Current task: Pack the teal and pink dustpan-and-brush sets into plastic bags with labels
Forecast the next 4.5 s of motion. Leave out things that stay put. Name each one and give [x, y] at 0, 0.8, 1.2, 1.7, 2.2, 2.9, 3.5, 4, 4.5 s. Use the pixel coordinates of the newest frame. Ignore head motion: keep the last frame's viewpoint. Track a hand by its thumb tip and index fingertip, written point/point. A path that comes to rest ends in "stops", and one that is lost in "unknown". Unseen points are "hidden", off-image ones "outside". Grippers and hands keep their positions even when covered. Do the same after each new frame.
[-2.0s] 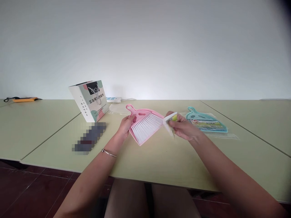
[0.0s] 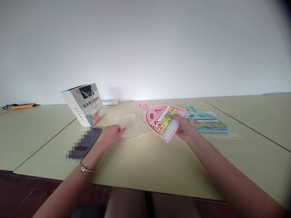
pink dustpan: [164, 121] [156, 134] [155, 126] [153, 125] [154, 123] [141, 125] [146, 130] [143, 125] [146, 125]
pink hand brush: [158, 116] [151, 131] [149, 121] [149, 117] [148, 115] [138, 117] [144, 124] [143, 122] [146, 120]
colorful paper label: [165, 120] [159, 134] [157, 125] [153, 125] [154, 123] [140, 123] [146, 130] [143, 126] [146, 125]
clear plastic bag: [130, 126] [128, 122] [133, 113] [139, 112] [143, 111] [139, 115] [146, 124] [144, 123] [146, 124]
left hand: [128, 128]/[121, 135] [135, 125]/[135, 127] [138, 123]/[138, 125] [141, 126]/[142, 128] [143, 124]/[143, 122] [134, 129]/[136, 125] [137, 130]/[137, 127] [134, 131]/[130, 127] [136, 142]/[131, 121]
right hand: [169, 116]/[168, 112] [161, 127]/[158, 125] [160, 122]/[159, 119] [157, 123]/[157, 120] [158, 123]/[158, 119] [155, 123]/[156, 130] [152, 127]/[153, 129] [153, 133]/[152, 127] [157, 129]/[161, 120]

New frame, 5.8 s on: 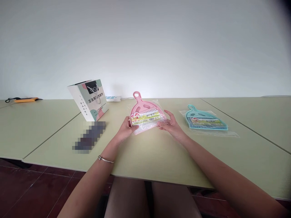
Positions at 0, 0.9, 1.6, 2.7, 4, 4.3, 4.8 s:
pink dustpan: [145, 115] [143, 125] [146, 124] [150, 122] [149, 122] [145, 122] [146, 113]
pink hand brush: [143, 110] [140, 119] [142, 119] [145, 115] [147, 113] [145, 112] [145, 106]
colorful paper label: [146, 117] [145, 127] [149, 125] [150, 116] [156, 112] [169, 104] [169, 104]
clear plastic bag: [146, 116] [144, 126] [149, 124] [142, 112] [122, 106] stops
left hand: [141, 126]/[136, 119] [136, 118]/[130, 112] [134, 115]/[130, 125] [127, 109]/[125, 114] [135, 113]/[138, 114] [133, 112]/[137, 113] [140, 119]/[139, 111]
right hand: [158, 121]/[162, 111] [159, 121]/[160, 116] [155, 121]/[155, 122] [158, 119]/[157, 118] [160, 118]/[155, 122] [175, 109]/[188, 103] [147, 123]/[146, 120]

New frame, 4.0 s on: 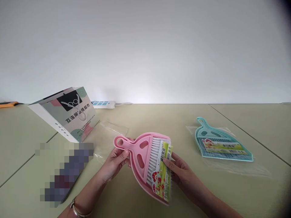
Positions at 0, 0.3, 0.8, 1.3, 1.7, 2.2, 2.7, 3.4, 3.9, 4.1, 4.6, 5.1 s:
pink dustpan: [149, 163] [144, 169] [145, 174] [110, 137] [113, 134] [116, 133] stops
pink hand brush: [146, 159] [143, 162] [143, 169] [160, 150] [143, 140] [146, 140] stops
colorful paper label: [163, 171] [186, 157] stops
teal dustpan: [221, 145] [221, 145] [221, 145] [221, 145] [221, 145] [221, 145] [203, 133] [142, 152] [146, 158] [160, 155] [158, 165] [152, 158]
teal hand brush: [216, 139] [216, 139] [216, 139] [216, 139] [216, 139] [216, 139] [199, 127] [138, 145] [142, 152] [155, 149] [154, 156] [157, 155]
colorful paper label: [224, 147] [224, 147] [224, 147] [224, 147] [224, 147] [224, 147] [205, 138] [147, 153] [155, 156] [171, 152] [171, 160] [195, 151]
clear plastic bag: [226, 151] [226, 151] [226, 151] [226, 151] [226, 151] [226, 151] [207, 142] [146, 164] [137, 161] [110, 123] [113, 128] [113, 128]
left hand: [129, 149]/[134, 143] [125, 150]/[132, 141] [135, 177]/[134, 159] [102, 144]/[91, 137] [113, 142]/[111, 144] [107, 153]/[116, 148] [119, 146]/[117, 136] [129, 139]/[112, 123] [119, 131]/[115, 122] [92, 120]/[88, 118] [141, 152]/[143, 134] [143, 153]/[146, 149]
right hand: [165, 156]/[158, 155] [187, 140]/[204, 129] [148, 171]/[146, 168] [165, 156]/[157, 153] [147, 146]/[141, 145] [227, 129]/[233, 126] [219, 126]/[222, 132] [174, 150]/[173, 152] [165, 152]/[174, 154] [179, 151]/[188, 152] [180, 152]/[181, 154] [173, 150]/[177, 138]

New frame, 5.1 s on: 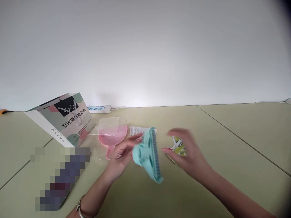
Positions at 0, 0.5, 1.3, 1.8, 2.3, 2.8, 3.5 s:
teal dustpan: [146, 155] [145, 156] [128, 136] [133, 139] [133, 139] [139, 145] [138, 179]
teal hand brush: [151, 153] [149, 156] [156, 125] [160, 138] [160, 138] [157, 133] [161, 142]
left hand: [138, 151]/[141, 148] [143, 161]/[147, 145] [123, 148]/[120, 145] [129, 159]/[136, 155] [136, 159]/[139, 154] [113, 155]/[109, 140] [124, 149]/[134, 139]
right hand: [164, 147]/[168, 136] [150, 147]/[142, 145] [163, 133]/[156, 135] [166, 144]/[155, 144] [166, 147]/[155, 145] [165, 143]/[161, 139] [152, 164]/[146, 157]

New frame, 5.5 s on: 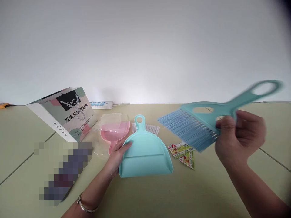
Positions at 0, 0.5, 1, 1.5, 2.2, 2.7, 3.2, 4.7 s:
teal dustpan: [145, 154] [142, 156] [144, 156] [144, 154] [139, 167] [137, 169] [139, 168] [145, 150]
teal hand brush: [207, 119] [148, 141] [142, 148] [142, 147] [137, 159] [135, 160] [137, 158] [142, 141]
colorful paper label: [183, 149] [183, 149] [183, 149] [183, 149] [183, 149] [183, 149] [183, 149] [149, 157]
left hand: [133, 142]/[133, 138] [130, 138]/[134, 136] [138, 144]/[139, 137] [134, 141]/[134, 137] [137, 148]/[139, 149] [135, 145]/[137, 150] [135, 146]/[139, 144] [132, 139]/[139, 137]
right hand: [226, 116]/[227, 114] [153, 128]/[150, 128] [147, 136]/[144, 134] [150, 141]/[149, 135] [151, 159]/[146, 154] [151, 162]/[144, 154] [151, 158]/[145, 151] [152, 145]/[155, 147]

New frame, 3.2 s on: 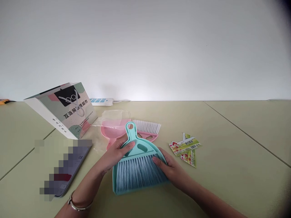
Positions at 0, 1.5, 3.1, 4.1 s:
teal dustpan: [139, 166] [145, 148] [156, 148] [154, 148]
teal hand brush: [137, 156] [142, 138] [150, 139] [149, 139]
colorful paper label: [185, 146] [149, 155] [159, 149] [155, 152]
clear plastic bag: [113, 121] [113, 121] [111, 120] [146, 130]
left hand: [135, 143]/[139, 142] [132, 136]/[139, 135] [124, 128]/[122, 123] [138, 171]/[148, 154]
right hand: [151, 156]/[145, 149] [153, 143]/[156, 144] [165, 142]/[163, 140] [160, 145]/[159, 141]

